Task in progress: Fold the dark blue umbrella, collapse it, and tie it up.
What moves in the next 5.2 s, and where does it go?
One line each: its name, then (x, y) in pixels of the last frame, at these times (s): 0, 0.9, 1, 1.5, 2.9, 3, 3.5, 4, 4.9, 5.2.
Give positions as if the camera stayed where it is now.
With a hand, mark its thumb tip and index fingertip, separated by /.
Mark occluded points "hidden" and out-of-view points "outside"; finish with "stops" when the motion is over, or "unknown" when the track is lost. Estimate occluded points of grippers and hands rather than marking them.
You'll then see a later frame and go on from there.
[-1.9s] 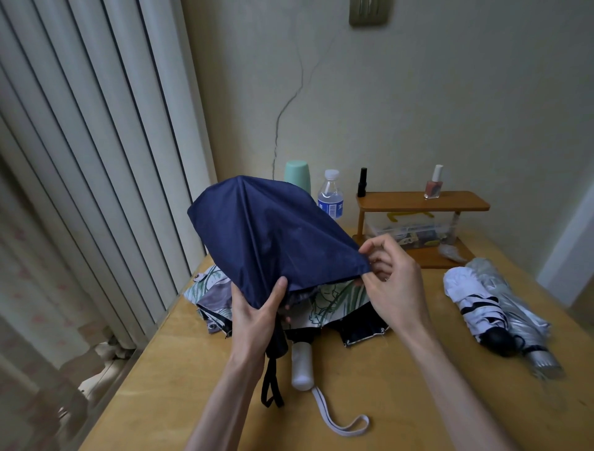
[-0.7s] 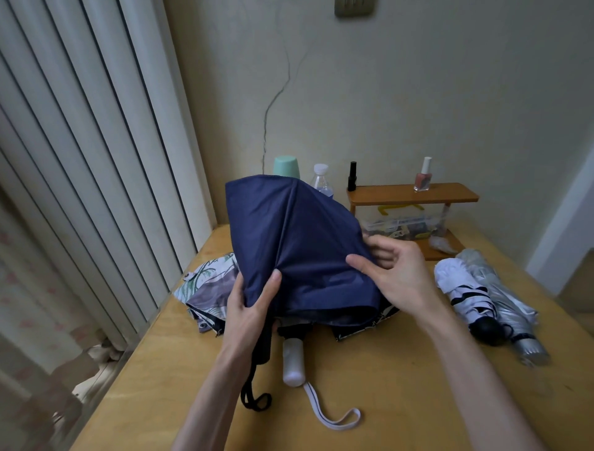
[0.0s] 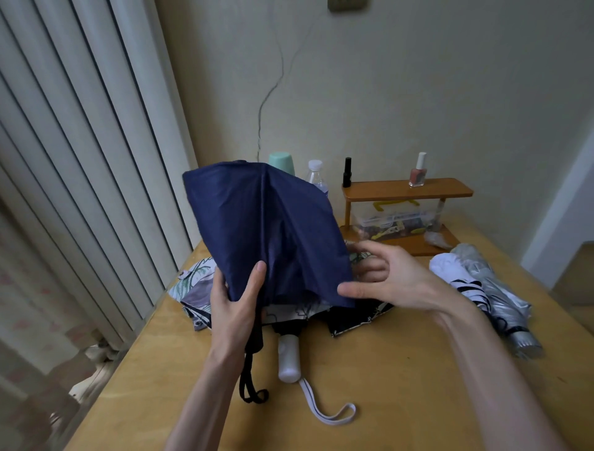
dark blue folding umbrella: (262, 240) (250, 231) (257, 232) (248, 231) (281, 258) (285, 260) (278, 254) (283, 258) (278, 254) (279, 252)
left hand: (260, 262)/(247, 254) (254, 260)/(239, 250) (263, 262)/(245, 251) (253, 272)/(234, 263) (274, 301)/(251, 265) (274, 302)/(252, 264) (266, 295)/(246, 263) (264, 304)/(244, 264) (267, 297)/(246, 269) (266, 297)/(243, 264)
right hand: (342, 295)/(338, 243) (342, 263)/(347, 231) (340, 260)/(340, 240) (346, 265)/(339, 257) (359, 257)/(350, 273) (364, 240)/(349, 267) (361, 252)/(360, 245) (365, 265)/(358, 260) (350, 245)/(356, 255) (364, 247)/(363, 248)

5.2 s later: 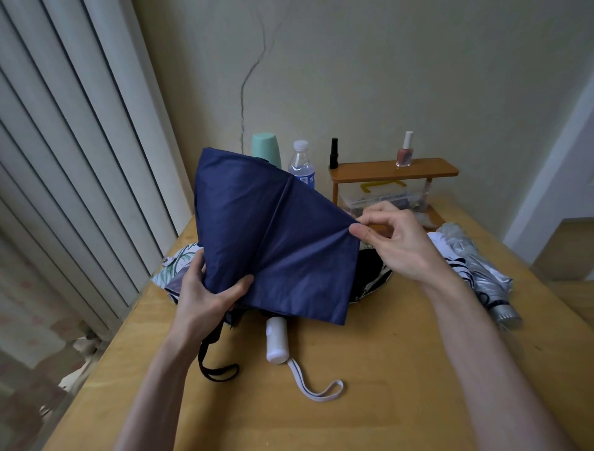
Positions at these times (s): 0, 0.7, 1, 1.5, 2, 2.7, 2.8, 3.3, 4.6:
dark blue folding umbrella: (264, 234) (262, 237) (266, 239) (245, 227) (260, 233) (261, 235) (263, 235) (260, 235) (269, 223)
left hand: (251, 280)/(227, 248) (246, 283)/(227, 253) (248, 290)/(230, 258) (247, 268)/(217, 248) (253, 279)/(228, 250) (247, 284)/(226, 250) (248, 286)/(226, 249) (251, 282)/(228, 251) (275, 261)/(271, 264)
right hand: (350, 227)/(349, 228) (343, 233)/(351, 233) (362, 214)/(345, 223) (333, 216)/(335, 220) (344, 205)/(340, 203) (333, 221)/(331, 221) (334, 229)/(339, 234) (348, 209)/(354, 201) (177, 140)/(186, 129)

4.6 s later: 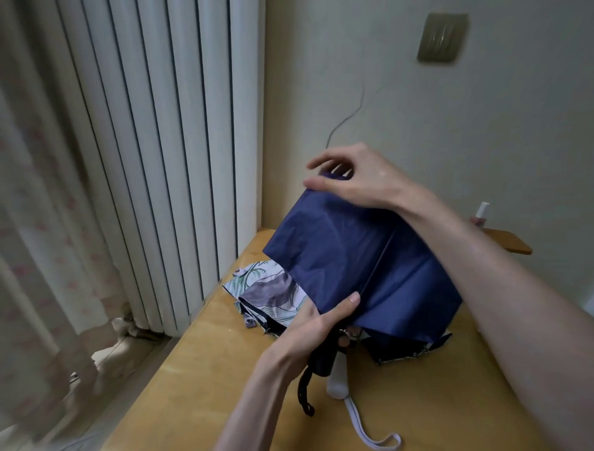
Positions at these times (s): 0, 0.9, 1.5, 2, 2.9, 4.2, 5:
dark blue folding umbrella: (364, 265) (362, 260) (361, 265) (390, 273) (327, 257) (338, 253) (333, 251)
left hand: (362, 300)/(353, 301) (321, 267)/(338, 289) (315, 275)/(332, 298) (394, 291)/(345, 238) (325, 278)/(315, 274) (330, 281)/(307, 262) (345, 291)/(314, 268)
right hand: (304, 181)/(308, 172) (338, 191)/(361, 209) (348, 195)/(361, 206) (369, 191)/(390, 194) (366, 232)/(376, 233) (395, 268)/(404, 242) (382, 274)/(381, 276)

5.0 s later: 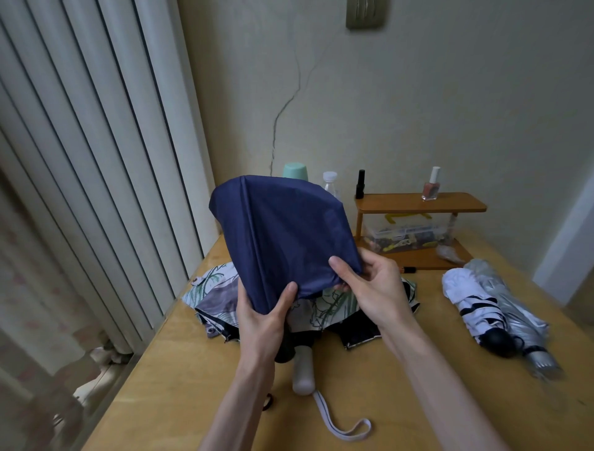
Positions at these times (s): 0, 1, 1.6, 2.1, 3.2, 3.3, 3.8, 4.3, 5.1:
dark blue folding umbrella: (278, 244) (269, 243) (263, 241) (268, 240) (300, 264) (299, 263) (298, 263) (301, 266) (299, 261)
left hand: (296, 284)/(265, 264) (267, 271)/(247, 255) (268, 269)/(234, 252) (274, 272)/(236, 255) (282, 305)/(252, 254) (278, 303)/(248, 252) (279, 306)/(250, 251) (283, 311)/(252, 254) (283, 309)/(253, 254)
right hand: (331, 259)/(332, 261) (332, 275)/(338, 236) (369, 270)/(366, 272) (378, 271)/(381, 277) (365, 266)/(376, 273) (377, 260)/(382, 265) (379, 268)/(380, 264) (389, 264)/(383, 265) (378, 267)/(365, 266)

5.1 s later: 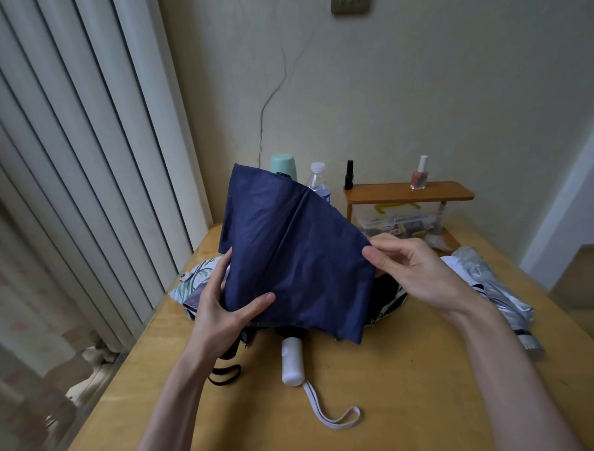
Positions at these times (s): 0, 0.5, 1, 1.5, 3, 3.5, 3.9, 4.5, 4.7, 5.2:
dark blue folding umbrella: (286, 253) (288, 261) (284, 249) (283, 245) (275, 242) (261, 232) (261, 233) (284, 247) (289, 249) (283, 236)
left hand: (271, 301)/(239, 247) (271, 304)/(235, 249) (277, 300)/(238, 246) (277, 293)/(233, 243) (256, 267)/(225, 241) (245, 262)/(211, 236) (245, 262)/(209, 237) (316, 320)/(277, 262) (318, 282)/(299, 267) (273, 255)/(272, 250)
right hand: (365, 257)/(352, 256) (384, 258)/(379, 268) (366, 226)/(362, 224) (370, 227)/(365, 218) (357, 205)/(350, 211) (342, 189)/(345, 190) (345, 186)/(343, 191) (273, 155)/(256, 169) (232, 168)/(232, 182) (271, 183)/(282, 154)

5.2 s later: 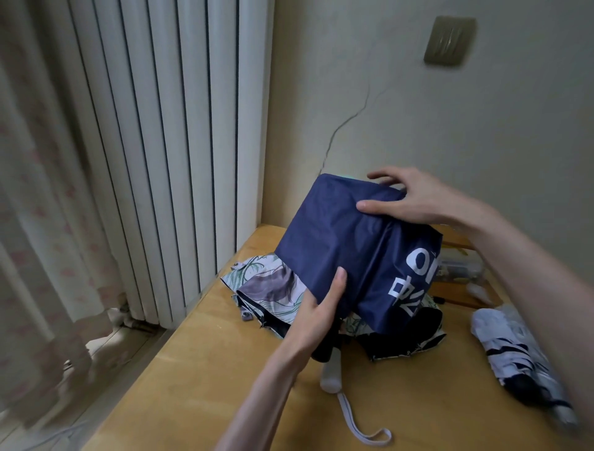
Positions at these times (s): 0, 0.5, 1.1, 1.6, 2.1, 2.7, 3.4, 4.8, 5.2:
dark blue folding umbrella: (353, 253) (355, 252) (384, 270) (377, 276) (370, 272) (344, 260) (337, 266) (342, 259) (338, 263)
left hand: (345, 268)/(337, 262) (322, 259)/(318, 251) (400, 306)/(347, 234) (383, 323)/(368, 301) (374, 322)/(364, 304) (348, 274)/(336, 281) (333, 303)/(312, 291) (339, 288)/(330, 287) (337, 302)/(318, 296)
right hand: (356, 204)/(364, 179) (353, 197)/(360, 202) (366, 195)/(392, 208) (349, 198)/(372, 209) (339, 195)/(366, 213) (378, 252)/(385, 238) (410, 266)/(413, 264) (423, 234)/(428, 240) (421, 243)/(415, 235)

